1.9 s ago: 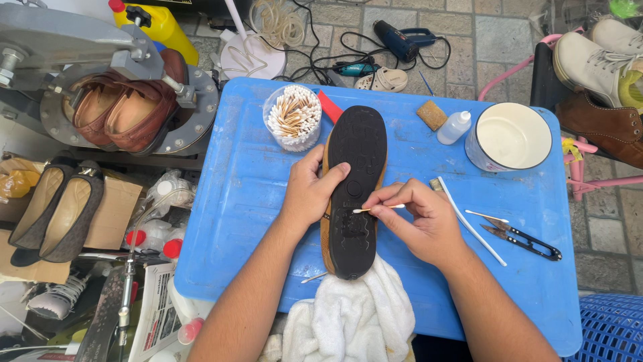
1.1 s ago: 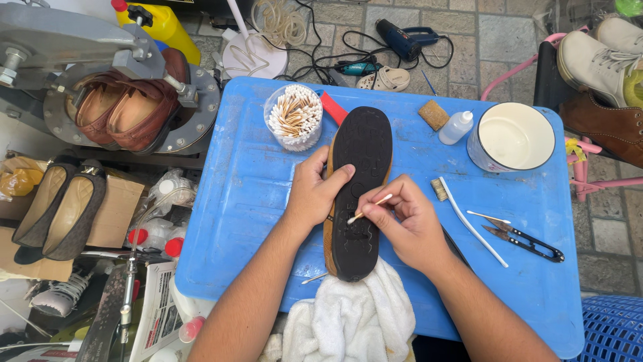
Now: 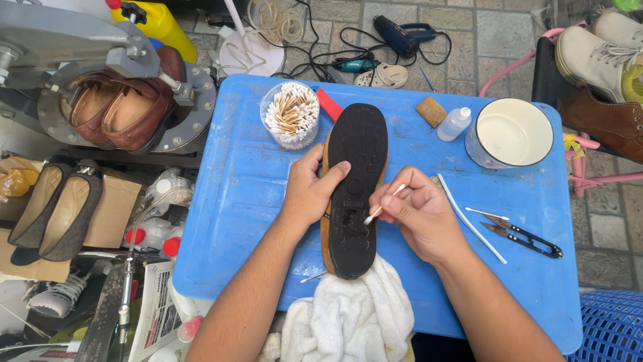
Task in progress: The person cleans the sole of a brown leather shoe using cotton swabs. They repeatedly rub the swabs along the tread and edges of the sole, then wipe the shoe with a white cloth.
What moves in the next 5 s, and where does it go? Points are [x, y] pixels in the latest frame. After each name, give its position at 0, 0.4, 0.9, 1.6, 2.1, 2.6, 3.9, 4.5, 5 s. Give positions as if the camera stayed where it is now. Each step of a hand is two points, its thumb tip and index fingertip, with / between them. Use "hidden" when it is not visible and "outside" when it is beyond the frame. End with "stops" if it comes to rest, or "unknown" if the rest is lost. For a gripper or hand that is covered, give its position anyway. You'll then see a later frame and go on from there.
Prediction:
wooden cotton swab: [385, 203] [394, 197] [372, 212] [367, 237] [367, 232] [370, 226] [390, 223] [386, 225] [373, 242]
right hand: [387, 199]/[393, 196] [398, 188]/[384, 174] [363, 220]/[363, 209] [368, 246]/[363, 238] [368, 241]/[359, 232] [370, 232]/[362, 223] [387, 229]/[383, 226] [385, 233]/[379, 229] [371, 245]/[361, 239]

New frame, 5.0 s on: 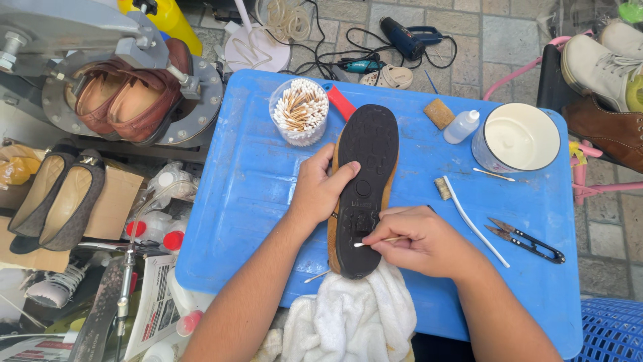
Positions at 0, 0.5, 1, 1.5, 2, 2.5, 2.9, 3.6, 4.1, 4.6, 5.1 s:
wooden cotton swab: [379, 241] [379, 220] [376, 227] [384, 227] [373, 227] [373, 232] [376, 228] [379, 214] [377, 218] stops
right hand: [377, 244]/[368, 239] [377, 225]/[369, 214] [375, 234]/[366, 225] [384, 234]/[373, 228] [373, 234]/[363, 226] [370, 237]/[362, 230] [376, 238]/[366, 230] [377, 221]/[369, 213] [378, 223]/[371, 214] [374, 227]/[367, 219] [371, 224]/[365, 216]

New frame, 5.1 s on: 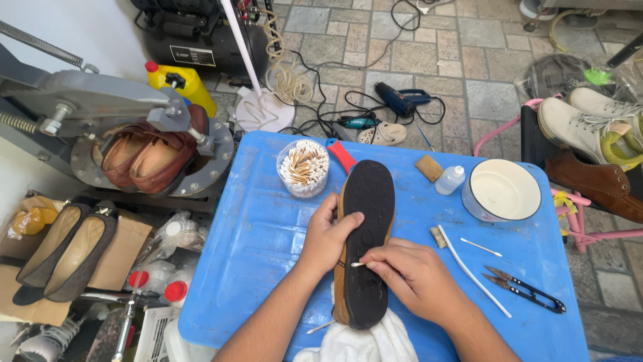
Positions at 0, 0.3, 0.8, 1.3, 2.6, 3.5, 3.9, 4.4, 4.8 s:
tan leather shoe with black sole: [364, 242] [362, 243] [362, 243] [367, 241] [366, 240] [360, 235] [359, 228] [360, 232] [362, 233]
wooden cotton swab: [375, 263] [385, 258] [405, 248] [384, 257] [380, 260] [398, 241] [400, 247] [393, 257] [393, 256]
left hand: [360, 214]/[356, 207] [357, 214]/[354, 208] [356, 212]/[353, 207] [364, 217]/[362, 187] [361, 222]/[362, 187] [349, 217]/[353, 186] [346, 218]/[346, 180] [349, 216]/[351, 183] [349, 218]/[353, 184]
right hand: [372, 267]/[366, 260] [386, 261]/[378, 256] [401, 252]/[403, 243] [383, 262]/[377, 253] [377, 262]/[372, 255] [396, 246]/[393, 241] [399, 252]/[397, 246] [389, 266]/[383, 256] [386, 263]/[384, 255]

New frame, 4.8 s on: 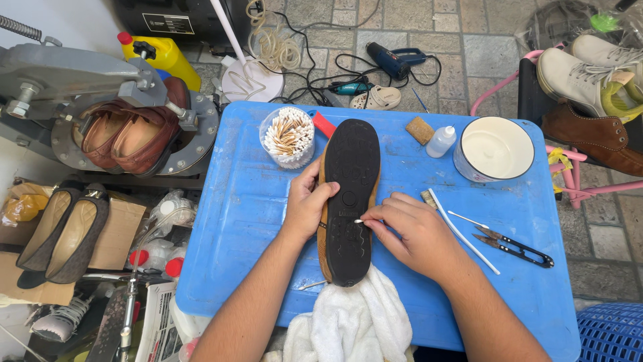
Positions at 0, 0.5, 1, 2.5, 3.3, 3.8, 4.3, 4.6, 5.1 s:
tan leather shoe with black sole: [349, 201] [350, 202] [319, 191] [265, 164] [346, 211] [350, 218] [348, 205] stops
wooden cotton swab: [378, 220] [380, 223] [413, 174] [398, 177] stops
wooden cotton swab: [312, 285] [312, 285] hidden [304, 305] [445, 198] [499, 143] [524, 140] [466, 159] [369, 229]
left hand: [335, 186]/[338, 152] [337, 188]/[339, 154] [289, 180]/[313, 140] [225, 166]/[244, 125] [330, 199]/[347, 163] [344, 203]/[357, 167] [330, 194]/[344, 157] [331, 187]/[338, 154] [333, 189]/[338, 154]
right hand: [371, 228]/[369, 220] [373, 228]/[372, 218] [413, 177]/[414, 173] [312, 299]/[308, 292] [434, 206]/[436, 197] [504, 139]/[513, 135] [538, 148]/[547, 151] [491, 159]/[504, 164] [376, 230]/[391, 227]

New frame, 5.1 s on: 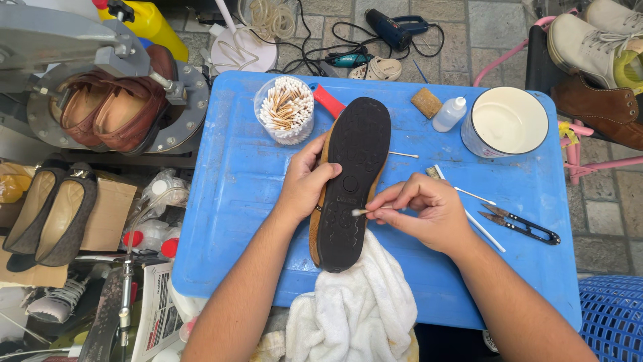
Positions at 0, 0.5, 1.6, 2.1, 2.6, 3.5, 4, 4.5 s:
wooden cotton swab: [376, 210] [378, 205] [372, 207] [378, 214] [379, 217] [370, 228] [372, 222] [366, 232]
left hand: [337, 169]/[342, 132] [339, 171]/[341, 133] [344, 172]/[343, 122] [346, 176]/[360, 144] [344, 176]/[358, 146] stops
right hand: [383, 212]/[399, 208] [378, 213]/[372, 203] [371, 213]/[365, 206] [378, 218]/[372, 212] [378, 227]/[370, 217] [379, 233]/[363, 231] [388, 226]/[367, 224] [377, 239]/[360, 237]

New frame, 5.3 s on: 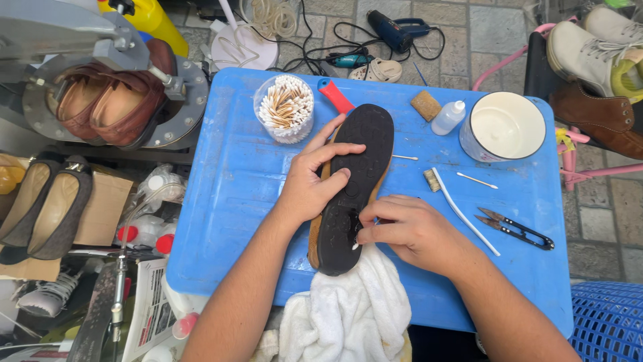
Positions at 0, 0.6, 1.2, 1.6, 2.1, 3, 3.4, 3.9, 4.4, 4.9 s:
wooden cotton swab: [368, 234] [354, 229] [365, 228] [359, 227] [357, 219] [355, 221] [357, 221] [350, 232] [347, 236] [354, 230]
right hand: [378, 237]/[361, 236] [364, 235]/[346, 228] [377, 234]/[358, 230] [372, 233]/[353, 231] [367, 226]/[351, 219] [365, 230]/[347, 223] [368, 234]/[349, 228] [363, 243]/[341, 233] [359, 249]/[338, 238] [365, 242]/[346, 234]

